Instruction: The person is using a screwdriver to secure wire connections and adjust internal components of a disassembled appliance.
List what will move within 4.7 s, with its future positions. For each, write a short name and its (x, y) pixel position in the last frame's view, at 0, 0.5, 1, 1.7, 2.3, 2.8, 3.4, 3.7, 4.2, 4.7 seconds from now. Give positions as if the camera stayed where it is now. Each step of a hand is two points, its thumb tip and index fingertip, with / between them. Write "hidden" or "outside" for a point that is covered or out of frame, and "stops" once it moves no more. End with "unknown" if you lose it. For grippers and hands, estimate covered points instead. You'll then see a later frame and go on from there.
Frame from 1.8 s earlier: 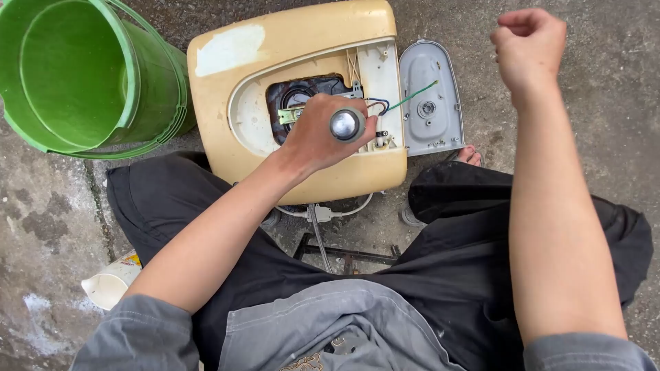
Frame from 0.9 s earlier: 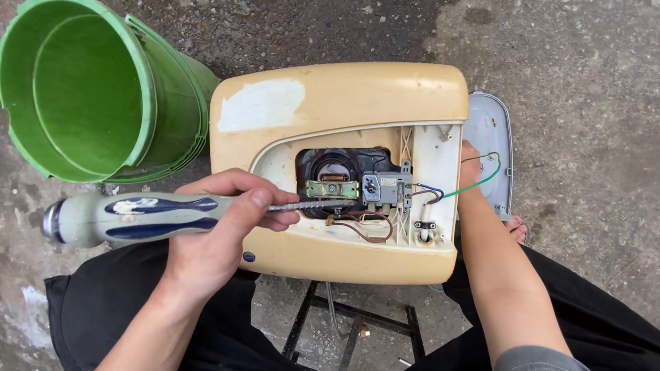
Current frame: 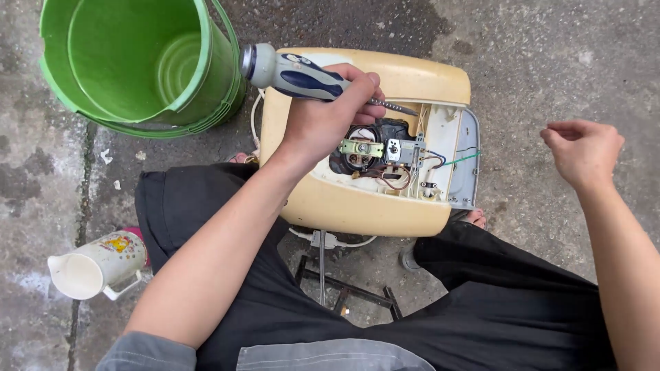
grey and blue screwdriver: (315, 82) (292, 78) (292, 80) (391, 104) (409, 115) (437, 111) (452, 120) (447, 126) (464, 133) (473, 133)
left hand: (373, 80)/(376, 96) (350, 79)/(353, 90) (347, 80)/(350, 90) (415, 113)/(401, 123) (421, 130)/(408, 136) (427, 135)/(416, 123) (444, 143)/(435, 123) (442, 151)/(434, 134) (462, 154)/(470, 136) (462, 171)/(492, 127)
right hand: (551, 136)/(554, 133) (426, 146)/(420, 135) (422, 143)/(412, 133) (412, 147)/(410, 142) (418, 147)/(417, 141) (428, 137)/(425, 126) (433, 125)/(484, 116) (459, 138)/(453, 115) (463, 143)/(461, 110) (455, 114)/(506, 124)

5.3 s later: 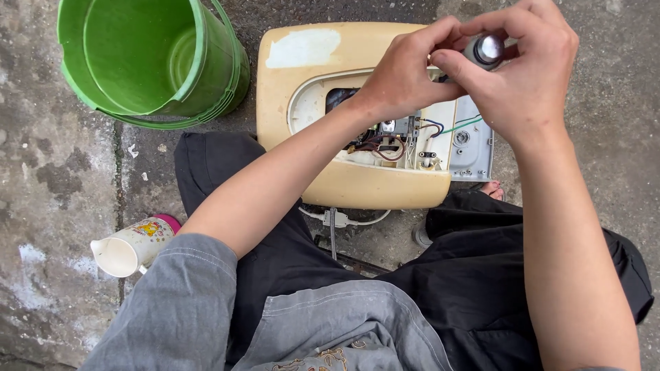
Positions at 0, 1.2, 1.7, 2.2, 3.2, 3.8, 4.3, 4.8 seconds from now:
grey and blue screwdriver: (474, 56) (457, 73) (454, 81) (445, 80) (445, 84) (451, 84) (452, 80) (460, 91)
left hand: (465, 91)/(463, 55) (438, 107)/(482, 11) (448, 113)/(461, 68) (438, 116)/(454, 68) (442, 112)/(460, 80) (445, 113)/(443, 95) (440, 106)/(437, 88) (439, 110)/(450, 91)
right hand: (440, 56)/(464, 34) (446, 71)/(487, 59) (470, 36)/(497, 53) (460, 59)/(498, 68) (477, 103)/(446, 60) (448, 112)/(449, 50) (448, 108)/(460, 41) (470, 113)/(450, 67)

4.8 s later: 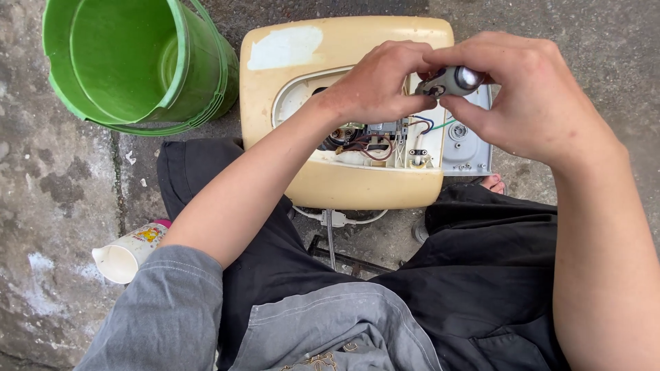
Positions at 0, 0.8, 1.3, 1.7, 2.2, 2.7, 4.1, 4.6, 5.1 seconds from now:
grey and blue screwdriver: (448, 82) (443, 72) (438, 76) (451, 73) (447, 70) (439, 74) (441, 61) (433, 51) (423, 38)
left hand: (428, 103)/(439, 82) (437, 102)/(440, 82) (436, 112)/(440, 93) (433, 104)/(446, 77) (426, 98)/(444, 82) (430, 99)/(445, 70) (429, 89)/(437, 64) (433, 75)/(438, 45) (430, 65)/(425, 42)
right hand: (458, 105)/(433, 59) (426, 82)/(466, 61) (441, 102)/(436, 30) (421, 85)/(459, 53) (438, 79)/(462, 42) (457, 100)/(429, 51) (454, 85)/(434, 28) (430, 100)/(454, 77) (405, 138)/(417, 116)

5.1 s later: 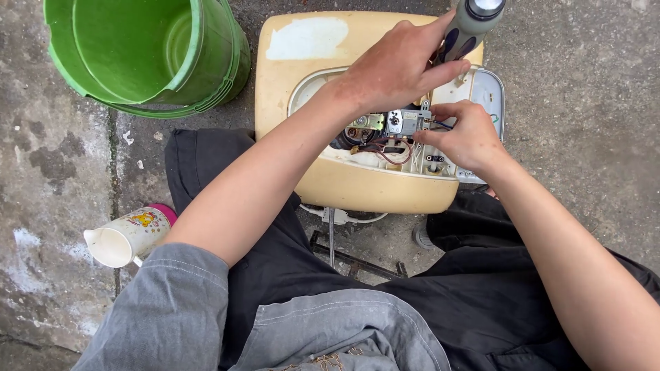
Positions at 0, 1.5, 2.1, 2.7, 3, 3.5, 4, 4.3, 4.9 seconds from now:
grey and blue screwdriver: (461, 37) (470, 73) (460, 70) (476, 81) (469, 88) (469, 67) (443, 30) (439, 27) (429, 28)
left hand: (465, 66)/(463, 41) (457, 104)/(447, 84) (454, 111)/(460, 76) (466, 109)/(466, 81) (459, 111)/(493, 77) (467, 92)/(457, 86) (448, 55)/(427, 54) (444, 52)/(435, 31) (427, 54)/(413, 47)
right hand: (421, 139)/(434, 118) (470, 89)/(492, 37) (466, 88)/(486, 37) (459, 68)/(530, 81) (466, 103)/(480, 64) (485, 87)/(472, 96) (424, 146)/(426, 114) (423, 142)/(422, 111) (429, 140)/(427, 99)

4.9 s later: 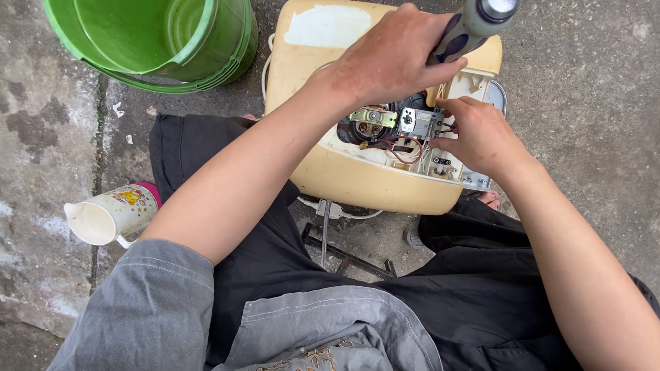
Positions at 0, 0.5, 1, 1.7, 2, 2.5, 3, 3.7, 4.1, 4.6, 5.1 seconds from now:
grey and blue screwdriver: (461, 35) (341, 48) (288, 24) (276, 37) (301, 21) (291, 25) (268, 58) (321, 5) (402, 24) (399, 16) (417, 14)
small metal screw: hidden hidden hidden hidden hidden hidden hidden hidden (456, 128) (440, 118) (432, 126)
left hand: (456, 62)/(442, 54) (370, 73)/(362, 66) (320, 40)/(322, 51) (295, 37)/(305, 50) (319, 22)/(330, 37) (310, 26)/(323, 44) (275, 45)/(290, 70) (361, 12)/(373, 26) (440, 33)/(435, 50) (430, 23)/(432, 41) (447, 30)/(446, 50)
right hand: (440, 148)/(441, 106) (541, 108)/(537, 113) (437, 153)/(440, 142) (440, 152)/(443, 150) (438, 152)/(435, 153) (437, 153)/(439, 155) (488, 117)/(490, 115) (594, 88)/(598, 90) (458, 137)/(463, 126) (447, 123)/(446, 121) (440, 131)/(438, 123)

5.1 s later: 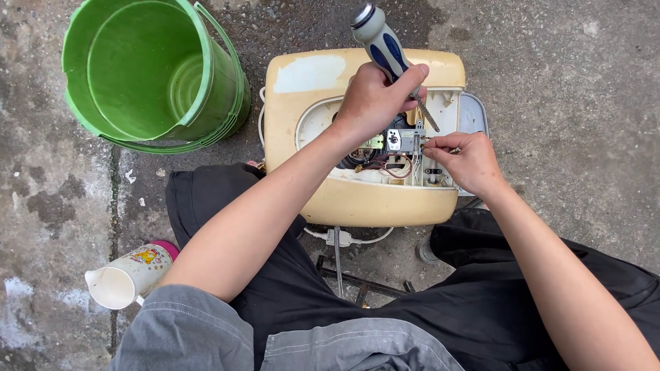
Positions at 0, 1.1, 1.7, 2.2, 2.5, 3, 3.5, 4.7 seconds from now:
grey and blue screwdriver: (393, 60) (403, 63) (403, 63) (404, 66) (421, 85) (430, 98) (436, 110) (434, 126)
left hand: (421, 71)/(423, 86) (430, 74)/(429, 90) (428, 77)/(425, 96) (431, 83)/(425, 108) (436, 104)/(418, 120) (437, 118)/(425, 126) (433, 135)/(429, 128) (407, 139)/(409, 137)
right hand: (431, 154)/(428, 147) (431, 152)/(434, 151) (431, 153)/(436, 156) (428, 155)/(439, 158) (427, 153)/(430, 153) (426, 153)/(430, 155) (454, 129)/(439, 107) (444, 150)/(427, 105)

